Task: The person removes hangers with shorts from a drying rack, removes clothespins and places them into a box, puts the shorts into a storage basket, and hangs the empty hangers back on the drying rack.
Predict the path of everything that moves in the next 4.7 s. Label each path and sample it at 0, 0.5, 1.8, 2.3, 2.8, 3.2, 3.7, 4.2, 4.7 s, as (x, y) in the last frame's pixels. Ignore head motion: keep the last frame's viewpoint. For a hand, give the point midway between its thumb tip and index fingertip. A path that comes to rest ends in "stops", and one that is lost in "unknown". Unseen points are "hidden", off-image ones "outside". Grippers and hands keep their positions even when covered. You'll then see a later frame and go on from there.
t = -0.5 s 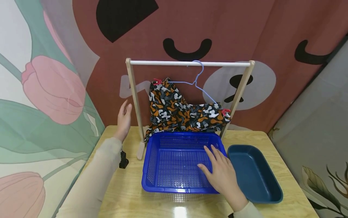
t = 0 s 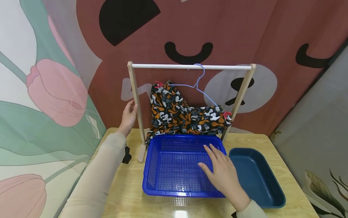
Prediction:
light blue wire hanger: (196, 87) (196, 87) (196, 89) (197, 89) (195, 90) (193, 88) (188, 87) (194, 82) (201, 90)
camouflage shorts: (185, 117) (185, 117) (184, 117) (184, 118) (183, 117) (184, 117) (185, 116) (190, 114) (195, 118)
red clothespin: (227, 114) (227, 114) (227, 116) (228, 117) (227, 117) (230, 111) (230, 105) (239, 103) (248, 114)
red clothespin: (159, 84) (159, 84) (159, 86) (159, 86) (159, 87) (157, 91) (154, 95) (156, 89) (160, 95)
right hand: (203, 155) (204, 142) (230, 118) (223, 116) (223, 116) (224, 109) (224, 105) (233, 103) (241, 113)

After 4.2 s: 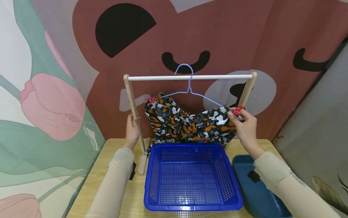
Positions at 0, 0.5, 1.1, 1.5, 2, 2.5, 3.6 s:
light blue wire hanger: (189, 91) (197, 100) (201, 112) (201, 120) (201, 121) (199, 119) (193, 117)
camouflage shorts: (188, 125) (193, 129) (194, 136) (195, 140) (195, 139) (193, 137) (191, 137)
red clothespin: (238, 111) (248, 122) (252, 135) (252, 139) (253, 139) (252, 136) (245, 131)
red clothespin: (151, 101) (155, 108) (156, 118) (155, 129) (156, 129) (153, 128) (147, 129)
left hand: (137, 116) (137, 116) (138, 112) (138, 112) (138, 108) (129, 117) (149, 126)
right hand: (231, 111) (241, 122) (243, 136) (244, 141) (246, 141) (245, 139) (239, 132)

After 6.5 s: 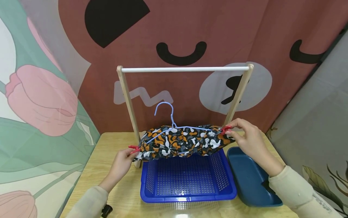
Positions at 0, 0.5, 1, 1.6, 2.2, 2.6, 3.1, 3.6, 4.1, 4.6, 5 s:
red clothespin: (226, 130) (230, 126) (238, 130) (246, 135) (248, 144) (248, 151) (247, 156) (246, 161) (243, 164) (243, 166) (244, 167)
right hand: (229, 130) (233, 126) (239, 128) (246, 134) (246, 146) (246, 154) (245, 161) (247, 164) (244, 166) (246, 168) (250, 166)

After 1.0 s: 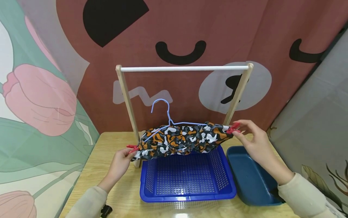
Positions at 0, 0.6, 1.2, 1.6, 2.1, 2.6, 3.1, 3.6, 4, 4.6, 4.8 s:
red clothespin: (233, 128) (242, 133) (244, 143) (244, 150) (244, 155) (243, 160) (240, 163) stops
right hand: (236, 127) (243, 133) (244, 145) (244, 153) (244, 160) (246, 163) (242, 165) (244, 167) (249, 165) (242, 162) (237, 162)

